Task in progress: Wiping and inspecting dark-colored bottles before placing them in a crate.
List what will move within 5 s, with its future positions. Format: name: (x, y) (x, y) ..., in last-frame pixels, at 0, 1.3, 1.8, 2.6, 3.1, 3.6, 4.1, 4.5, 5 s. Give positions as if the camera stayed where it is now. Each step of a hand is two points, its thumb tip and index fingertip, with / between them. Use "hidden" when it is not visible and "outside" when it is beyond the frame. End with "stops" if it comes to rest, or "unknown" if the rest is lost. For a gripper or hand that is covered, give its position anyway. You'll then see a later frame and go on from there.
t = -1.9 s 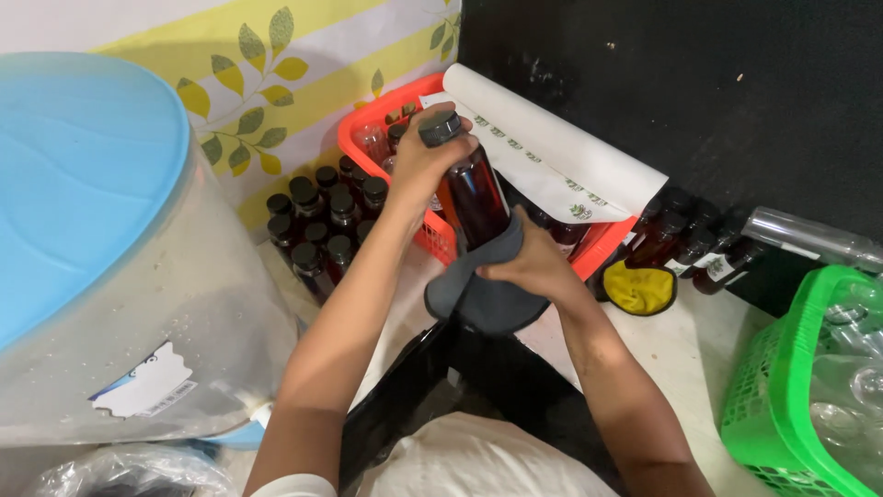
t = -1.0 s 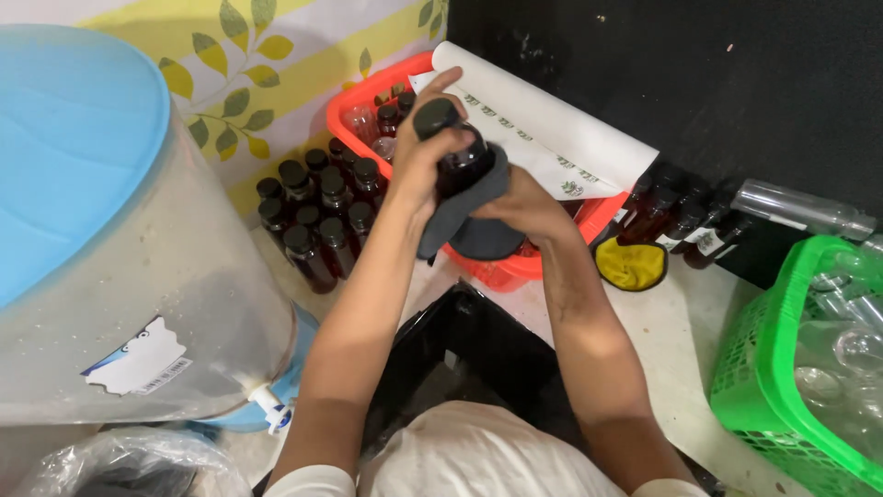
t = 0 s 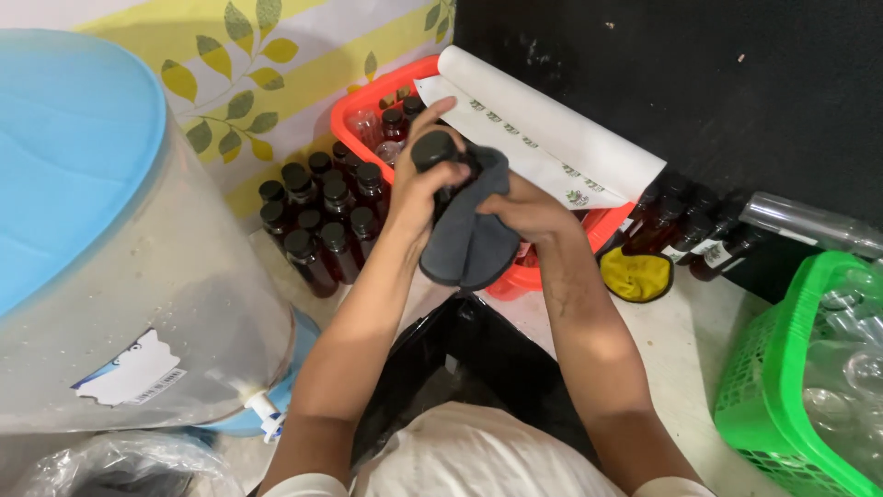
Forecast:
dark tea bottle with black cap: (450, 177) (430, 218) (453, 211) (418, 248) (420, 254) stops
dark gray cloth: (469, 235) (519, 283) (542, 299) (552, 276) stops
rolled white label sheet: (541, 131) (541, 131) (541, 131) (541, 131) (537, 126) (531, 122) (516, 144) (511, 143) (508, 144)
white tea logo sticker: (577, 199) (577, 199) (577, 199) hidden hidden hidden (528, 221) (525, 216) (526, 213)
left hand: (463, 177)/(461, 156) (441, 190)/(431, 169) (479, 191)/(476, 168) (434, 228)/(419, 217) (444, 240)/(419, 228) (493, 213)/(476, 198) (513, 222)/(498, 194) (511, 234)/(494, 190) (507, 220)/(506, 194)
right hand: (477, 208)/(467, 186) (510, 275)/(563, 224) (501, 264)/(525, 225) (566, 180)/(573, 159) (569, 231)/(562, 203) (562, 190)/(563, 181) (547, 207)/(540, 195) (519, 232)/(512, 190) (520, 234)/(504, 175)

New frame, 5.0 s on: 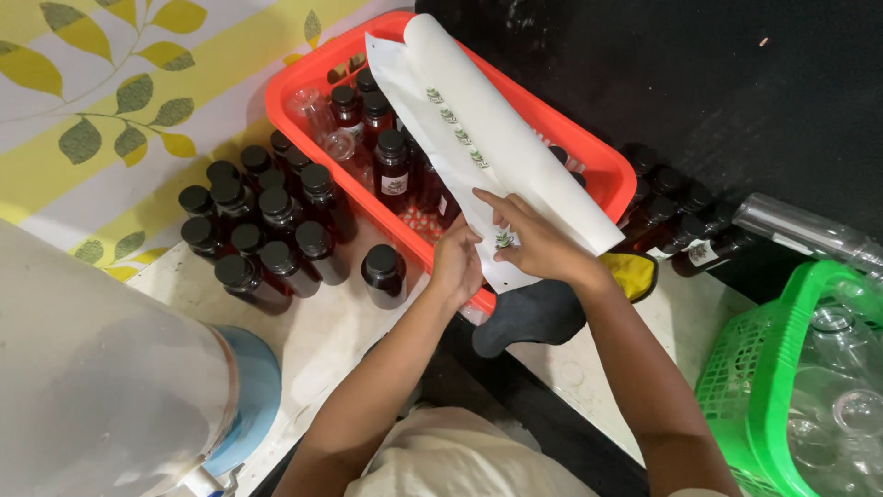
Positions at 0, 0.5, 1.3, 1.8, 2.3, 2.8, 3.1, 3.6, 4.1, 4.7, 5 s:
dark tea bottle with black cap: (385, 276) (385, 276) (385, 276) (385, 276) (385, 276) (385, 276) (385, 276) (385, 276) (385, 276) (402, 303) (410, 311)
rolled white label sheet: (484, 149) (487, 153) (492, 152) (495, 117) (484, 117) (489, 136) stops
white tea logo sticker: (505, 239) (505, 242) (509, 251) (524, 213) (564, 222) (447, 301) (427, 321) (438, 351) (546, 342) (486, 377) (424, 399)
left hand: (482, 237)/(482, 203) (476, 217)/(479, 202) (480, 216)/(481, 201) (483, 180)/(476, 166) (526, 194)/(503, 181) (441, 280)/(434, 277) (424, 296)/(424, 291) (439, 336)/(430, 318) (418, 319)/(345, 277) (384, 332)/(385, 285) (366, 327)/(424, 298)
right hand: (498, 263)/(479, 195) (496, 265)/(474, 201) (513, 238)/(480, 194) (550, 212)/(517, 171) (578, 225)/(599, 148) (478, 275)/(497, 199) (423, 324)/(452, 265) (446, 319)/(455, 313) (545, 318)/(556, 320) (487, 339)/(496, 339) (432, 351)/(445, 343)

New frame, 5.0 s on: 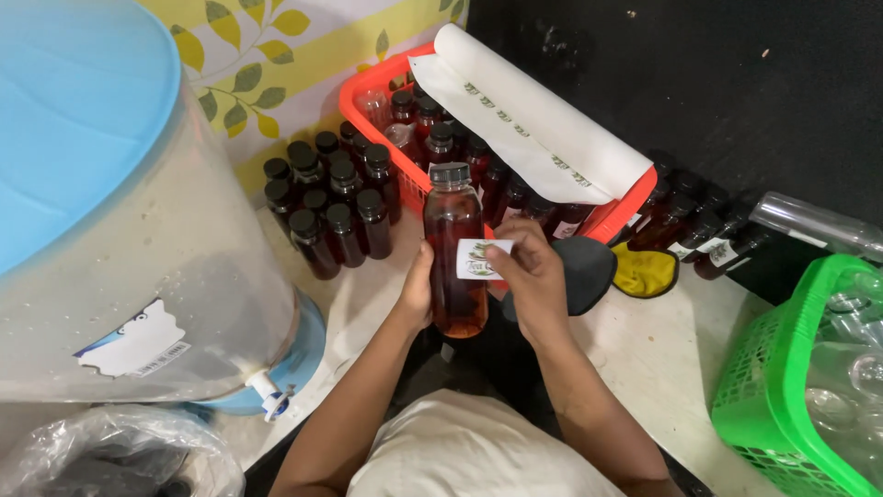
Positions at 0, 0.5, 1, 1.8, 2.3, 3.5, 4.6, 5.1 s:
dark tea bottle with black cap: (457, 253) (465, 250) (468, 252) (462, 253) (462, 256) (466, 228) (467, 237) (475, 229)
dark gray cloth: (578, 275) (578, 275) (578, 275) (578, 275) (578, 275) (578, 275) (555, 279) (576, 290)
white tea logo sticker: (483, 258) (473, 250) (478, 252) (471, 251) (469, 255) (473, 236) (468, 224) (479, 213)
left hand: (426, 243)/(472, 232) (439, 242)/(465, 224) (443, 248)/(461, 219) (436, 248)/(453, 220) (434, 253)/(460, 232) (432, 235)/(455, 191) (411, 230)/(473, 209) (430, 217)/(477, 207)
right hand: (484, 250)/(493, 248) (474, 239)/(488, 242) (472, 243)/(489, 250) (471, 245)/(494, 252) (476, 261)/(473, 233) (430, 311)/(435, 256) (588, 248)/(630, 239) (591, 257)/(594, 256)

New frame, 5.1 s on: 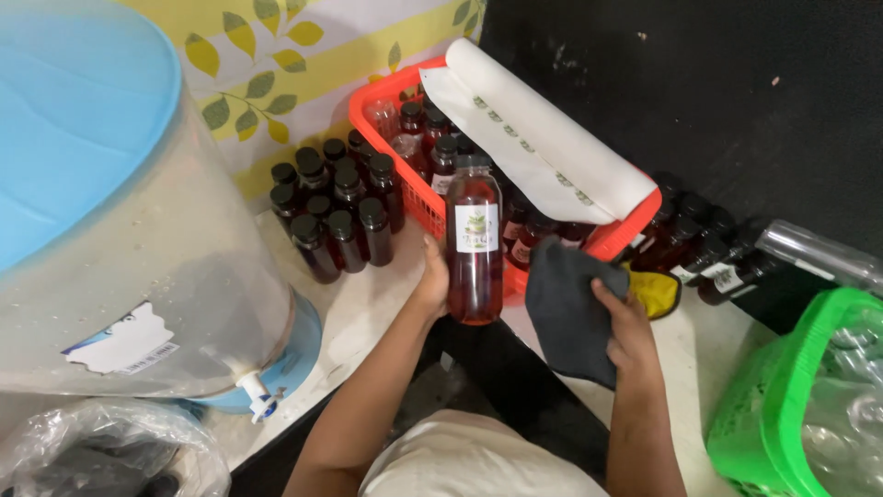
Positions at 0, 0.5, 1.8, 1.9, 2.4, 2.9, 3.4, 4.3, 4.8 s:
dark tea bottle with black cap: (473, 243) (478, 251) (501, 236) (496, 234) (482, 257) (471, 240) (472, 233) (454, 226) (465, 208)
dark gray cloth: (573, 309) (568, 306) (453, 338) (465, 335) (483, 333) (488, 298) (479, 305) (468, 320) (472, 268)
white tea logo sticker: (476, 228) (484, 237) (508, 245) (504, 246) (489, 266) (482, 254) (476, 243) (459, 226) (472, 210)
left hand: (427, 230)/(475, 222) (441, 233)/(479, 234) (481, 217)/(482, 195) (500, 229)/(480, 182) (485, 231)/(495, 221) (477, 217)/(486, 207) (469, 205)/(478, 159) (441, 174)/(448, 151) (461, 177)/(470, 165)
right hand: (589, 277)/(593, 276) (615, 249)/(585, 258) (477, 297)/(529, 228) (476, 297)/(526, 227) (468, 304)/(515, 244) (452, 266)/(479, 218) (454, 283)/(495, 229) (457, 298)/(505, 246) (455, 248)/(504, 194)

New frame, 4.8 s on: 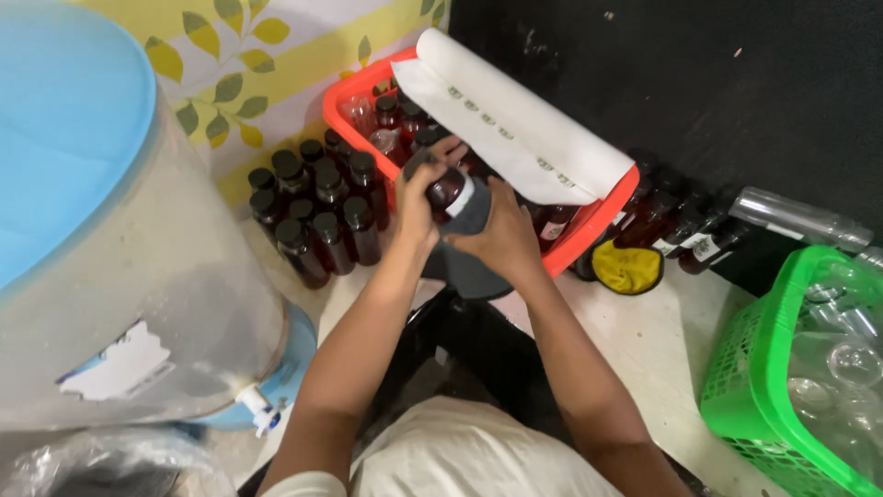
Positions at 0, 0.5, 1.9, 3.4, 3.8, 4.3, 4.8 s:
dark tea bottle with black cap: (454, 197) (473, 206) (481, 181) (473, 162) (469, 176) (472, 164) (467, 183)
dark gray cloth: (466, 257) (498, 286) (467, 255) (453, 228) (454, 251) (446, 231) (445, 259)
white tea logo sticker: (461, 199) (466, 195) (488, 195) hidden (473, 193) stops
left hand: (448, 166)/(455, 154) (433, 160)/(436, 158) (499, 126)/(502, 144) (495, 155)/(489, 149) (491, 157)/(489, 152) (497, 160)/(492, 150) (491, 165)/(485, 160)
right hand: (446, 239)/(490, 182) (486, 269)/(527, 230) (454, 244)/(494, 179) (446, 193)/(493, 115) (456, 228)/(452, 192) (446, 205)/(480, 134) (439, 238)/(488, 204)

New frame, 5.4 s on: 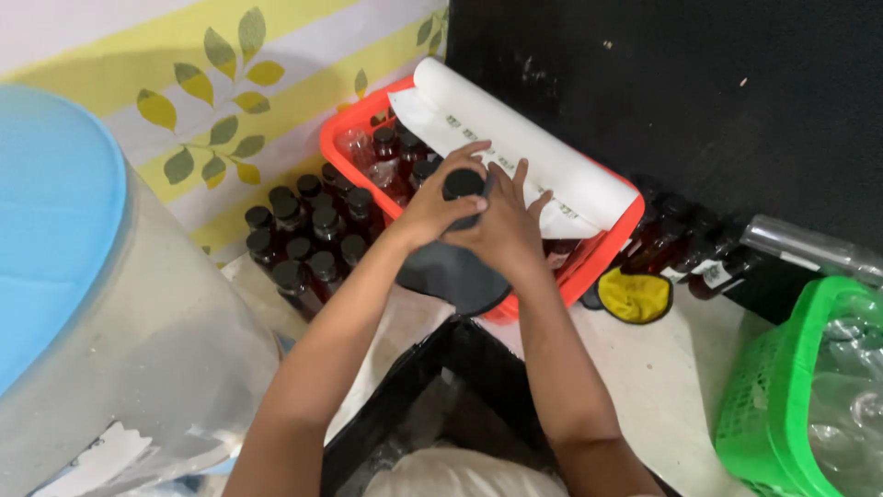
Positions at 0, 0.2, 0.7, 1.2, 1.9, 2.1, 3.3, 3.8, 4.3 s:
dark tea bottle with black cap: (465, 204) (462, 202) (464, 205) (470, 223) (459, 228) (460, 230) (466, 215) (462, 225) (475, 214)
dark gray cloth: (453, 273) (468, 276) (457, 268) (450, 301) (445, 292) (450, 305) (456, 278) (456, 292) (452, 270)
left hand: (488, 204)/(487, 178) (486, 208)/(485, 181) (490, 208)/(486, 185) (494, 203)/(488, 186) (475, 211)/(476, 197) (477, 211)/(478, 196) (484, 202)/(483, 192) (479, 218)/(486, 204) (495, 213)/(500, 200)
right hand: (432, 238)/(481, 177) (438, 241)/(466, 174) (470, 227)/(459, 199) (441, 283)/(477, 229) (440, 278)/(474, 214) (444, 290)/(467, 222) (439, 260)/(484, 182) (458, 273)/(447, 220) (436, 243)/(493, 193)

